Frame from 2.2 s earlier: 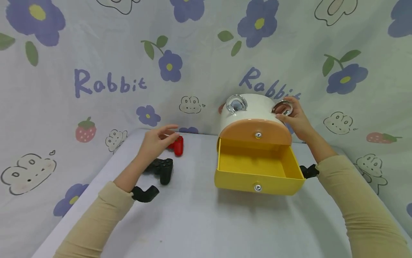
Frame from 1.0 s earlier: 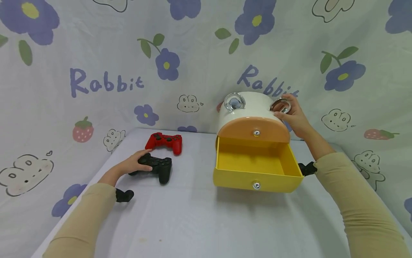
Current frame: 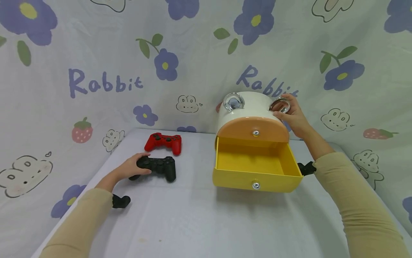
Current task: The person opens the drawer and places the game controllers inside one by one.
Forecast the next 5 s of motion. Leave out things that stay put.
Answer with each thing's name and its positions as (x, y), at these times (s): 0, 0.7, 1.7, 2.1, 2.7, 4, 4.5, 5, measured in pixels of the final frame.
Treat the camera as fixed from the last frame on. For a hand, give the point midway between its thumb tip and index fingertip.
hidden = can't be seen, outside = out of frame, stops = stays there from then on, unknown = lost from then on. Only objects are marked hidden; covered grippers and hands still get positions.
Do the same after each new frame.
black game controller: (155, 166) (157, 149) (173, 131) (186, 130) (209, 136) (242, 155) (243, 156) (250, 157)
left hand: (142, 163) (142, 147) (156, 129) (170, 128) (194, 131) (229, 151) (233, 153) (235, 153)

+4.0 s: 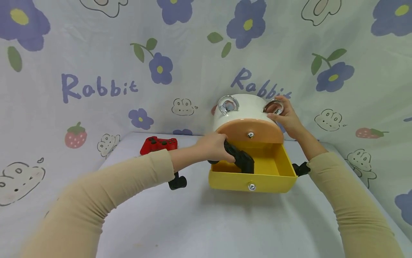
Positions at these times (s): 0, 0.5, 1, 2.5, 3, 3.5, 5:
black game controller: (237, 156) (239, 157) (246, 158) (253, 159) (252, 155) stops
yellow drawer: (252, 178) (252, 178) (252, 178) (252, 178) (252, 178) (253, 180) (249, 161)
left hand: (225, 153) (229, 155) (230, 155) (236, 156) (247, 173) (251, 194) (247, 168)

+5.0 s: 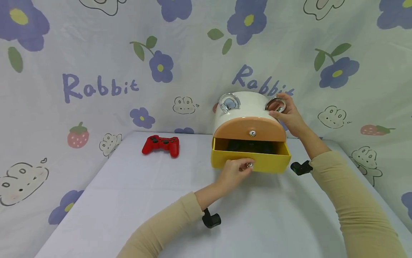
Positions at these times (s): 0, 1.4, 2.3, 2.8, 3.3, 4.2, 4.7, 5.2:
yellow drawer: (251, 160) (249, 149) stops
gray-green drawer: hidden (249, 164) (249, 164) (248, 165) (248, 164) (248, 164) (248, 168) (249, 174)
left hand: (249, 167) (246, 151) (241, 166) (241, 167) (241, 167) (241, 168) (243, 175) (245, 185)

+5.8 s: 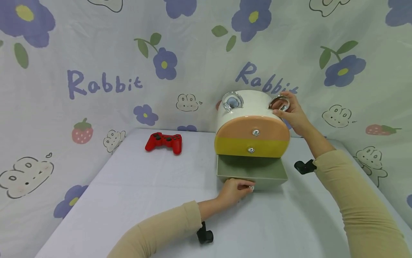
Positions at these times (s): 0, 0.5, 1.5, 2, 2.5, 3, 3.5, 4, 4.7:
gray-green drawer: (252, 176) (252, 180) (254, 187) stops
left hand: (248, 190) (249, 197) (251, 213) (251, 213) (247, 211) (235, 196) (198, 153) (161, 133) (157, 137)

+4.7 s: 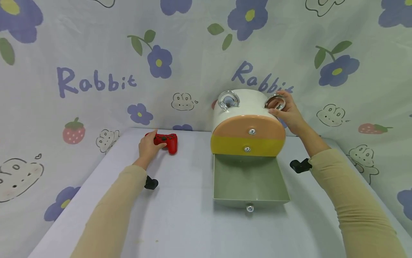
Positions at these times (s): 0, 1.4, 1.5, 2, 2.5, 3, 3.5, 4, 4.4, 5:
red game controller: (160, 141) (165, 152) (166, 152) (167, 152) (169, 151) (170, 152) (173, 152) (181, 155) (192, 158) (209, 161)
left hand: (152, 137) (157, 153) (157, 154) (157, 155) (158, 152) (160, 154) (163, 154) (171, 157) (182, 160) (199, 163)

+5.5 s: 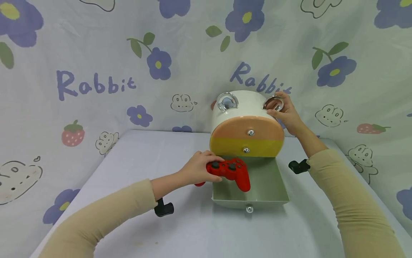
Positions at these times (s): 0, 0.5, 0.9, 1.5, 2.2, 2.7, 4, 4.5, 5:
red game controller: (225, 169) (234, 173) (240, 174) (245, 176) stops
left hand: (216, 172) (225, 175) (232, 176) (241, 179) (239, 180) (239, 179) (240, 179) (246, 222) (248, 217)

